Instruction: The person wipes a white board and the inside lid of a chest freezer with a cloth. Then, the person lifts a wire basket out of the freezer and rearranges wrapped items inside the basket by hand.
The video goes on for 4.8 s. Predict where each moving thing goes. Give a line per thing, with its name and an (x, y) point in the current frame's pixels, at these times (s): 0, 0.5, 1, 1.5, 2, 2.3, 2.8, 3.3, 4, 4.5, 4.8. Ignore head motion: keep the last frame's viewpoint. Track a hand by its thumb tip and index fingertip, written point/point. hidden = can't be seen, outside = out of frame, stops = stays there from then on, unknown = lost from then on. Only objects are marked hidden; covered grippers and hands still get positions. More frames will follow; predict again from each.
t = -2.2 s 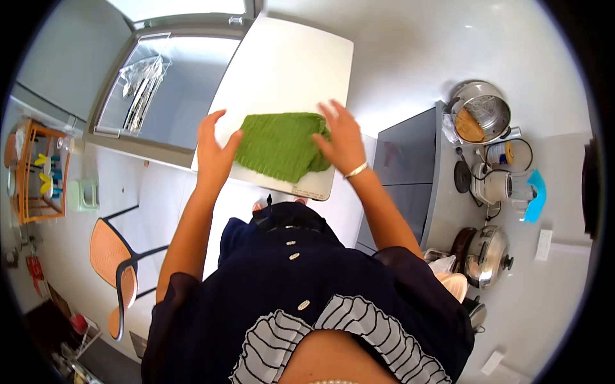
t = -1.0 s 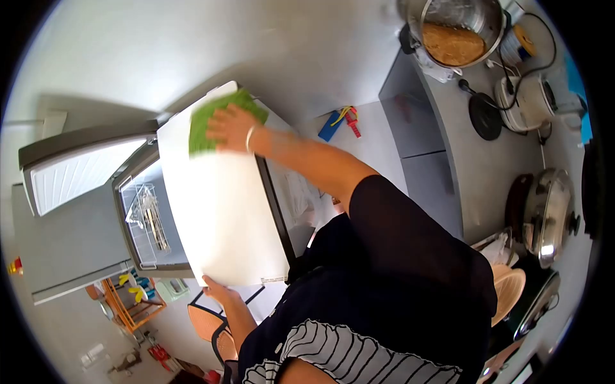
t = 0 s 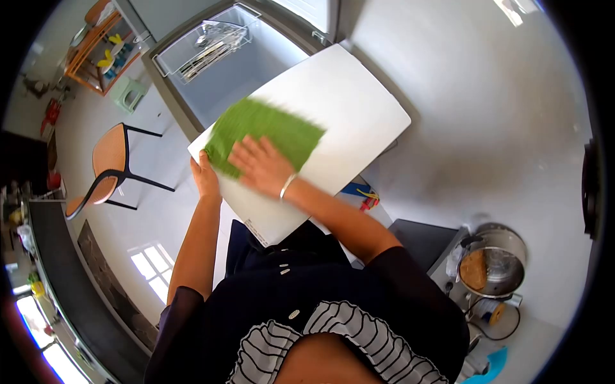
green cloth: (261, 137) (342, 78) (232, 123) (346, 63) (364, 118) (276, 177) (221, 141) (243, 182) (258, 224) (256, 214) (264, 207)
left hand: (201, 149)/(196, 151) (201, 151)/(198, 148) (201, 155)/(199, 151) (200, 154)/(197, 151) (201, 154)/(197, 149) (201, 153)/(196, 150) (181, 159)/(194, 152) (224, 190)/(233, 167) (231, 222)/(245, 221) (253, 196)/(271, 177) (236, 191)/(250, 174)
right hand: (241, 176)/(232, 152) (314, 83)/(323, 68) (216, 143)/(208, 126) (331, 62)/(339, 50) (343, 144)/(352, 122) (262, 211)/(253, 187) (194, 164)/(190, 139) (234, 219)/(224, 200) (257, 251)/(247, 236) (273, 222)/(279, 204) (249, 217)/(258, 193)

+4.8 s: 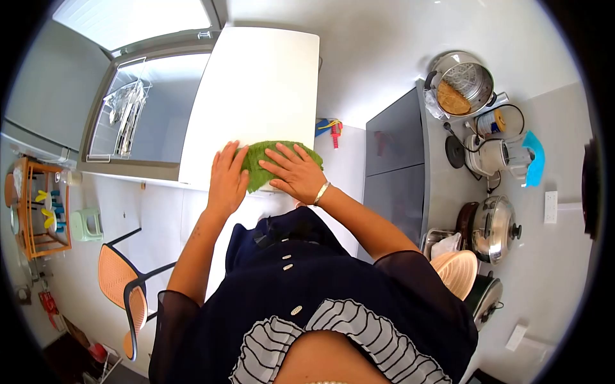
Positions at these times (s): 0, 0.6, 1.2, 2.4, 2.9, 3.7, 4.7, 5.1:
green cloth: (277, 161) (296, 42) (306, 96) (309, 40) (299, 103) (230, 173) (192, 227) (155, 214)
left hand: (246, 170)/(246, 146) (243, 160)/(234, 140) (245, 160)/(238, 140) (247, 158)/(238, 140) (247, 159)/(239, 138) (181, 228)/(178, 219) (173, 232)/(184, 216) (147, 221)/(154, 210)
right hand: (272, 181)/(263, 158) (300, 51)/(298, 42) (306, 120)/(315, 102) (307, 45)/(317, 35) (303, 120)/(303, 96) (224, 183)/(197, 183) (185, 219)/(173, 213) (204, 180)/(189, 161)

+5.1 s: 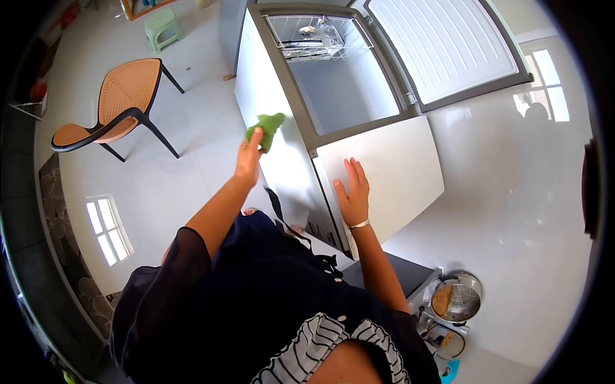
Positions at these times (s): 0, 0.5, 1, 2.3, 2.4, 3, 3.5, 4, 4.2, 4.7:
green cloth: (265, 131) (272, 82) (286, 124) (377, 148) (408, 143) (390, 154) (415, 158) (349, 141) (343, 173) (434, 188)
left hand: (257, 126)/(263, 125) (290, 81)/(283, 63) (294, 121)/(291, 125) (345, 172)/(350, 155) (344, 173)/(348, 155) (339, 169)/(341, 152) (322, 154)/(331, 142) (334, 138)/(345, 129) (342, 149)/(354, 140) (358, 162)/(370, 148)
right hand: (337, 180)/(348, 159) (334, 182)/(343, 161) (334, 181)/(343, 161) (372, 159)/(375, 144) (402, 154)/(405, 144) (371, 173)/(378, 157) (407, 164)/(415, 159) (332, 161)/(340, 144) (332, 204)/(340, 183) (426, 196)/(435, 195)

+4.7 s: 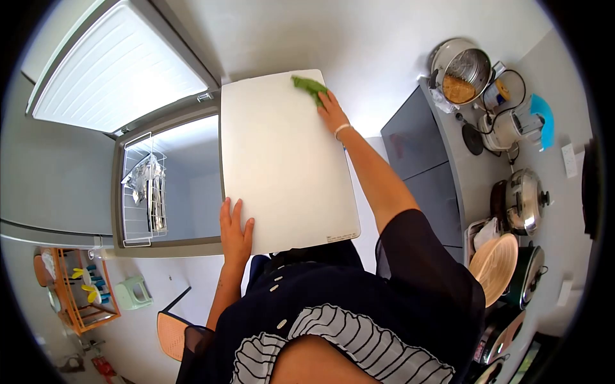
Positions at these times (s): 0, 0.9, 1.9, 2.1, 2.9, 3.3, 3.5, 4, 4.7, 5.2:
green cloth: (310, 89) (350, 159) (278, 120) (263, 121) (265, 144) (153, 67) outside (44, 81) (84, 31) (60, 58)
left hand: (250, 217)/(238, 199) (249, 217)/(238, 200) (235, 215)/(219, 200) (132, 132)/(110, 110) (123, 37)/(109, 21) (122, 111)/(123, 88) (79, 130)/(78, 113) (46, 151)/(44, 139) (51, 82)/(40, 72) (60, 59)/(54, 43)
right hand: (318, 105)/(320, 89) (338, 174)/(348, 154) (280, 134)/(277, 114) (261, 153)/(255, 132) (263, 113)/(256, 119) (165, 25)/(160, 25) (83, 12)/(83, 4) (44, 95)/(36, 91) (83, 30)/(75, 20) unknown

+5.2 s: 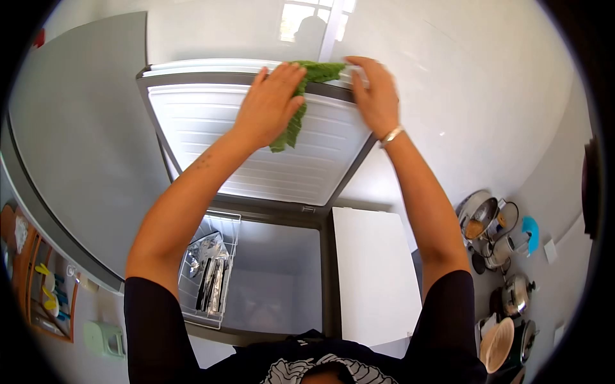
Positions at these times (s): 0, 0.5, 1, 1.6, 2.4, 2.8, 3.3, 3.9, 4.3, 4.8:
green cloth: (301, 94) (245, 80) (165, 82) (259, 81) (174, 159) (178, 185) (137, 139) (153, 135) (184, 181) (202, 125)
left hand: (302, 95)/(304, 67) (250, 80)/(242, 59) (168, 75)/(146, 69) (252, 100)/(248, 76) (179, 162)/(170, 155) (181, 175)/(164, 159) (142, 129)/(128, 119) (156, 125)/(154, 121) (183, 173)/(179, 171) (218, 118)/(213, 112)
right hand: (356, 69)/(351, 58) (365, 73)/(366, 74) (366, 74)/(364, 75) (363, 73)/(362, 72) (363, 75)/(361, 73) (364, 77)/(362, 77) stops

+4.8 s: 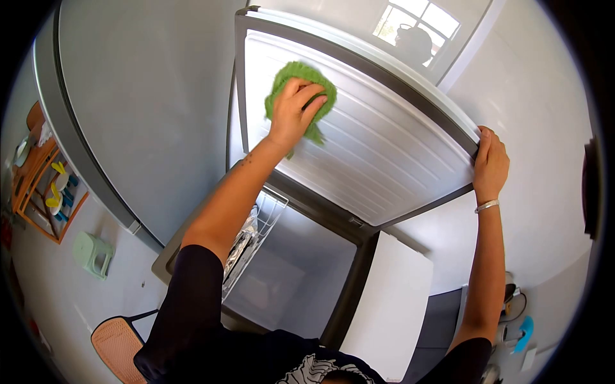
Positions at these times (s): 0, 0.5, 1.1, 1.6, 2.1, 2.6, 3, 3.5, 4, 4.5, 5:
green cloth: (302, 98) (255, 72) (389, 148) (266, 75) (432, 179) (404, 180) (397, 182) (408, 186) (425, 179) (441, 159) (321, 121)
left hand: (323, 98)/(320, 89) (280, 56)/(264, 41) (405, 157)/(415, 138) (312, 65)/(276, 45) (444, 194)/(456, 181) (403, 187)/(418, 183) (394, 193)/(407, 189) (402, 194)/(413, 189) (411, 203)/(423, 199) (360, 189)/(384, 187) (281, 256)/(298, 240)
right hand: (488, 130)/(480, 129) (489, 129)/(481, 130) (489, 130)/(480, 130) (488, 130)/(482, 132) (511, 141)/(504, 123) (444, 222)/(440, 216) (405, 202)/(403, 200) (422, 205)/(434, 191) (470, 193)/(470, 185) (416, 149)/(441, 128) (309, 120)/(308, 108)

